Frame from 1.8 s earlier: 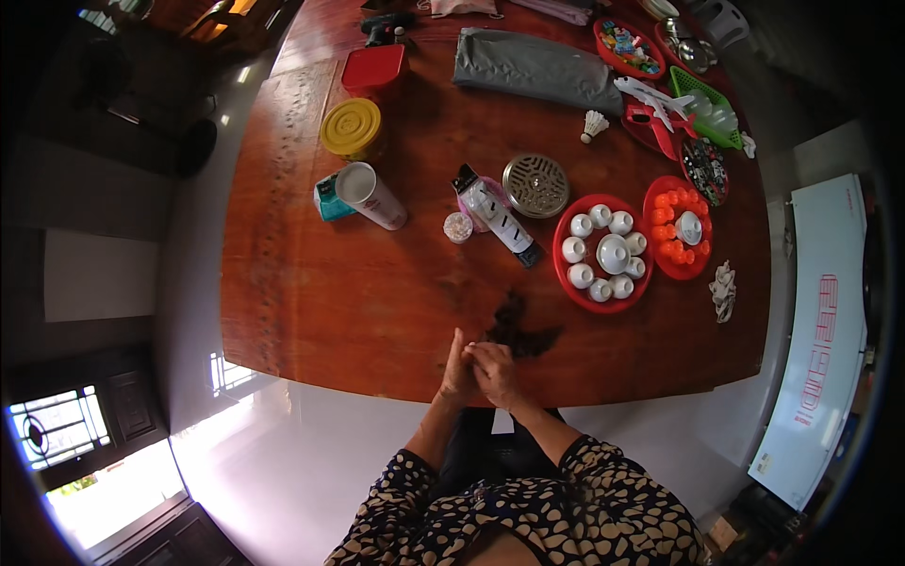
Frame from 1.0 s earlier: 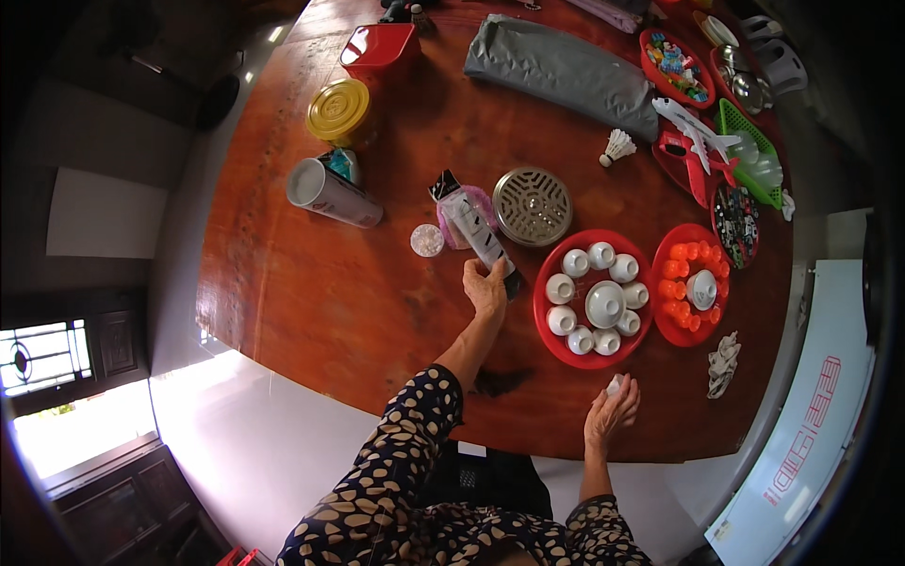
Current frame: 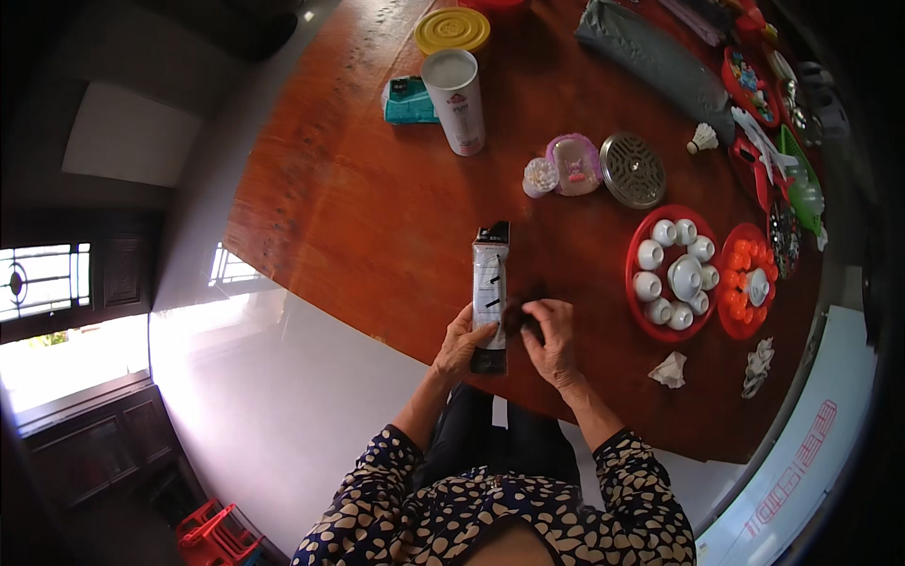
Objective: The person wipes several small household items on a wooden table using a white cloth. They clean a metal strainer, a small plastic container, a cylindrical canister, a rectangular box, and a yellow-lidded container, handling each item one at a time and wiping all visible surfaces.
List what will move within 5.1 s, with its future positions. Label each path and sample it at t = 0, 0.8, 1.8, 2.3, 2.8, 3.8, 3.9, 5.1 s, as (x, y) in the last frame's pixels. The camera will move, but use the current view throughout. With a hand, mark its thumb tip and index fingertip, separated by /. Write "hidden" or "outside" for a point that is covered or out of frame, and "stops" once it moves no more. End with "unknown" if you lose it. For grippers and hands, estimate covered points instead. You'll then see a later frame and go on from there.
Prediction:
long black and clear plastic packet: (491, 294) (499, 311) (511, 315) (506, 324) (507, 328) (525, 347) (524, 351) (497, 391)
dark brown cloth: (520, 320) (483, 291) (522, 262) (513, 356) (488, 311) hidden hidden (519, 412)
left hand: (495, 323)/(494, 301) (504, 341)/(506, 331) (507, 331)/(510, 317) (478, 320)/(500, 310) (469, 304)/(506, 289) (513, 327)/(520, 311) (515, 328)/(521, 313) (481, 343)/(510, 339)
right hand: (528, 328)/(528, 305) (499, 327)/(488, 312) (519, 262)/(520, 243) (512, 350)/(504, 336) (504, 277)/(497, 264) (514, 328)/(517, 327) (516, 319)/(518, 319) (514, 362)/(518, 350)

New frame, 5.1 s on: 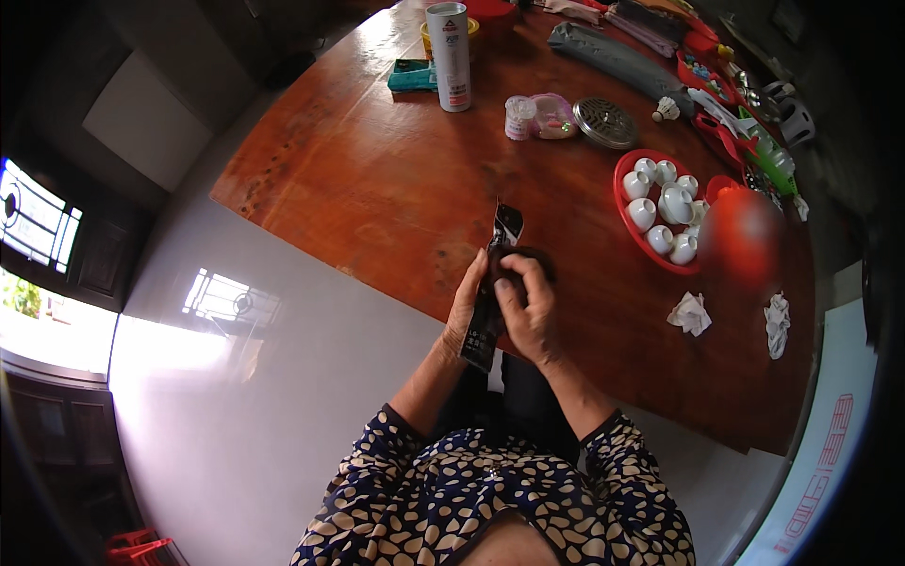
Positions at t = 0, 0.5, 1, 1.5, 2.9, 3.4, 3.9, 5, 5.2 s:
long black and clear plastic packet: (491, 290) (485, 318) (498, 306) (490, 274) (469, 253) (486, 290) (464, 276) (592, 209) (592, 209)
dark brown cloth: (526, 269) (485, 252) (488, 245) (495, 296) (488, 278) (492, 244) (486, 321) (598, 291) (595, 281)
left hand: (468, 254)/(503, 256) (496, 328)/(506, 313) (482, 276)/(504, 271) (461, 271)/(498, 269) (455, 256)/(474, 237) (474, 277)/(480, 253) (463, 283)/(470, 257) (582, 201)/(558, 158) (597, 173)/(576, 113)
right hand: (509, 273)/(513, 254) (494, 251)/(497, 239) (491, 250)/(490, 232) (491, 325)/(488, 308) (481, 312)/(483, 282) (491, 247)/(495, 227) (484, 329)/(481, 309) (601, 285)/(613, 270) (599, 286)/(611, 272)

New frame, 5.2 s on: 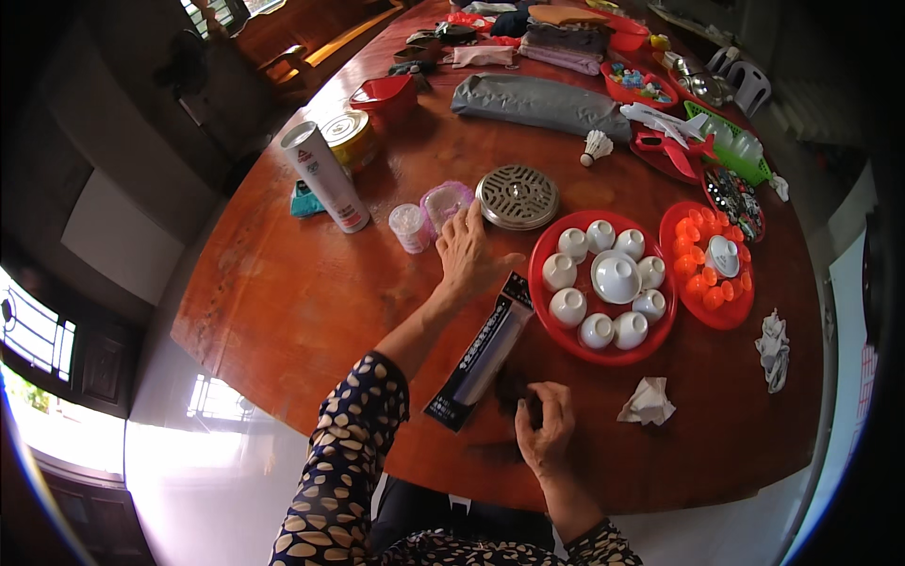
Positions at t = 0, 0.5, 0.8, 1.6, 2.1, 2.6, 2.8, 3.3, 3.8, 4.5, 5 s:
dark brown cloth: (516, 400) (512, 396) (513, 396) (513, 399) (482, 400) (404, 406) (370, 398) (356, 379) (374, 406) (349, 384) (368, 395)
round slotted metal strainer tin: (516, 197) (527, 198) (533, 194) (343, 381) (338, 418) (353, 418) (352, 417) (354, 420) (353, 416) (355, 421) (346, 423)
left hand: (514, 262)/(475, 199) (522, 245)/(518, 160) (525, 233)/(523, 156) (360, 421)/(314, 343) (356, 449)/(314, 385) (377, 449)/(333, 382) (387, 449)/(316, 380) (388, 456)/(323, 384) (386, 447)/(320, 382) (389, 455)/(322, 384) (388, 459)/(306, 384)
right hand: (524, 402)/(533, 387) (518, 408)/(527, 391) (519, 407)/(527, 391) (517, 398)/(522, 384) (482, 411)/(463, 402) (404, 394)/(402, 372) (380, 430)/(360, 405) (367, 381)/(346, 368) (404, 444)/(372, 424) (370, 390)/(356, 374) (400, 405)/(375, 392)

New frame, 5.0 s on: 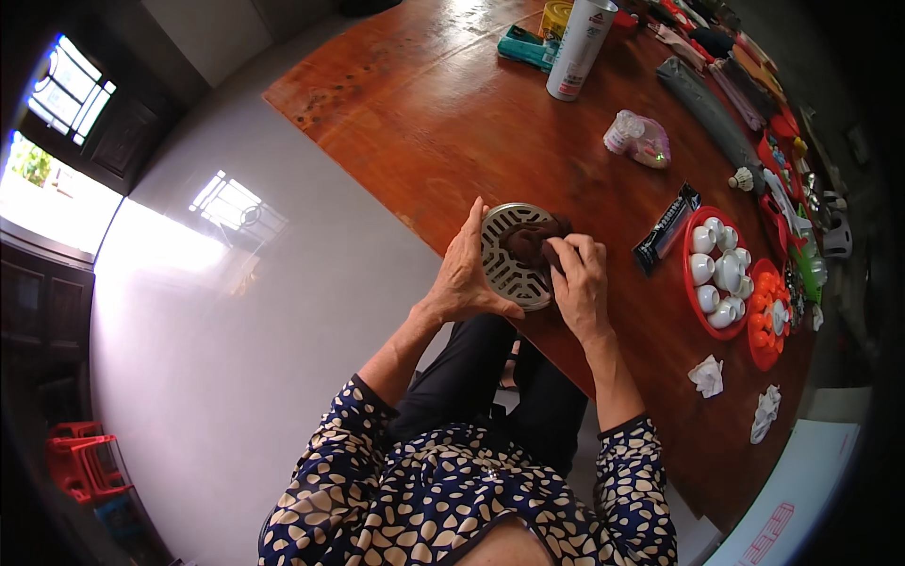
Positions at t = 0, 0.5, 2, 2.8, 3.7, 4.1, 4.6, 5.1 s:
dark brown cloth: (533, 242) (490, 208) (533, 262) (570, 242) (584, 217) (593, 241) (597, 275) (596, 284)
round slotted metal strainer tin: (520, 258) (522, 262) (527, 250) (553, 247) (557, 247) (552, 255) (567, 306) (567, 320)
left hand: (520, 315)/(476, 199) (521, 317)/(468, 199) (526, 293)/(487, 216) (551, 295)/(535, 215) (556, 287)/(525, 216) (554, 263)/(518, 211) (577, 305)/(565, 263) (578, 318)/(561, 270)
right hand: (555, 267)/(551, 242) (496, 241)/(490, 223) (533, 283)/(530, 274) (581, 253)/(578, 241) (592, 206)/(598, 203) (602, 242)/(606, 235) (598, 269)/(601, 254) (609, 255)/(612, 258)

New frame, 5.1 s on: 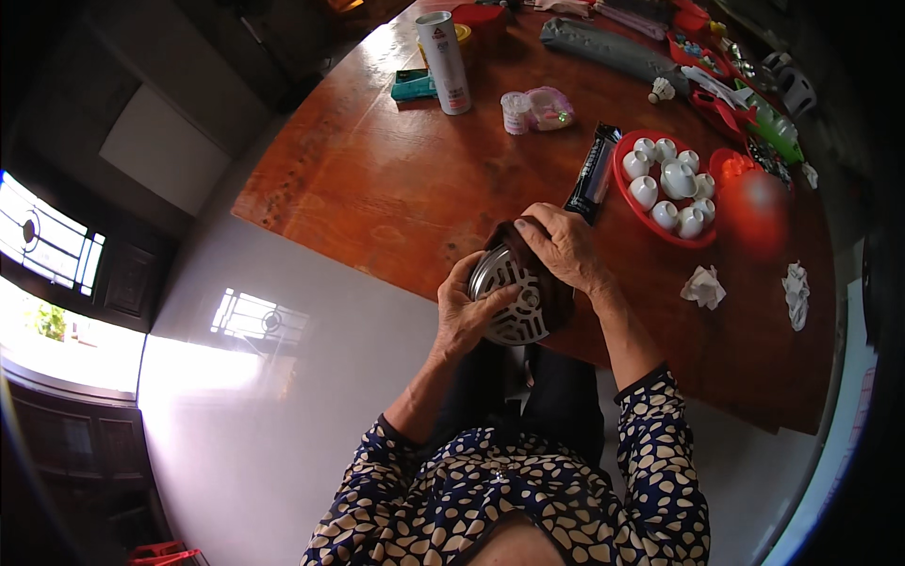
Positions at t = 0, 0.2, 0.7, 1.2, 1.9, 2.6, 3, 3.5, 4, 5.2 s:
dark brown cloth: (523, 252) (555, 269) (532, 235) (566, 250) (528, 242) (568, 266) (537, 242) (524, 286) (510, 201) (522, 246)
round slotted metal strainer tin: (513, 294) (503, 279) (505, 285) (494, 268) (504, 298) (510, 269) (496, 284) (488, 248) (484, 269) (481, 258)
left hand: (517, 288)/(494, 255) (486, 272)/(473, 251) (486, 277)/(478, 267) (473, 267)/(472, 258) (484, 287)/(480, 269) (447, 263)/(463, 254) (474, 255)/(477, 253) (445, 243)/(460, 240) (452, 258)/(459, 253) (443, 257)/(459, 246)
right hand: (522, 222)/(529, 223) (555, 241)/(558, 249) (522, 241)/(521, 220) (539, 294)/(549, 258) (518, 248)/(513, 230) (552, 261)/(555, 235) (514, 228)/(504, 219) (522, 277)/(548, 246) (509, 236)/(505, 200) (520, 264)/(513, 227)

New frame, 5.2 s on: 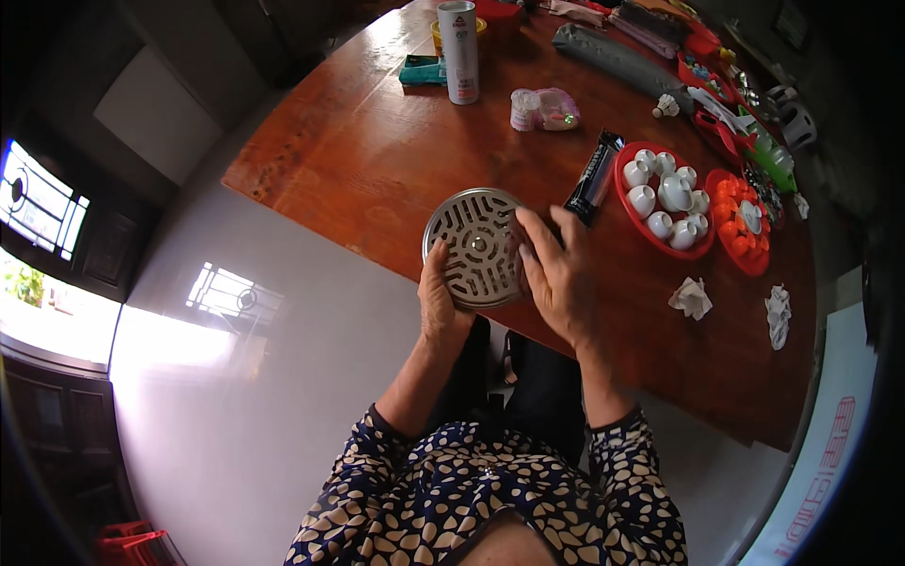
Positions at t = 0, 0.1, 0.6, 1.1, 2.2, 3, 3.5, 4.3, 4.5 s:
dark brown cloth: (526, 238) (533, 204) (498, 260) (529, 253) (566, 239) (579, 245) (563, 335) (614, 338) hidden
round slotted metal strainer tin: (478, 248) (482, 242) (489, 258) (492, 249) (503, 252) (521, 289) (547, 258) (567, 281) (577, 280)
left hand: (441, 242)/(456, 233) (448, 243)/(459, 237) (452, 260)/(474, 256) (452, 249)/(483, 240) (470, 253)/(477, 236) (481, 250)/(496, 249) (493, 245)/(509, 242) (546, 250)/(540, 243) (556, 252)/(553, 249)
right hand: (521, 256)/(520, 218) (519, 235)/(517, 198) (476, 314)/(467, 290) (530, 288)/(542, 276) (567, 233)/(572, 220) (580, 221)/(544, 215) (606, 292)/(570, 269) (637, 275)/(610, 248) (643, 248)/(612, 219)

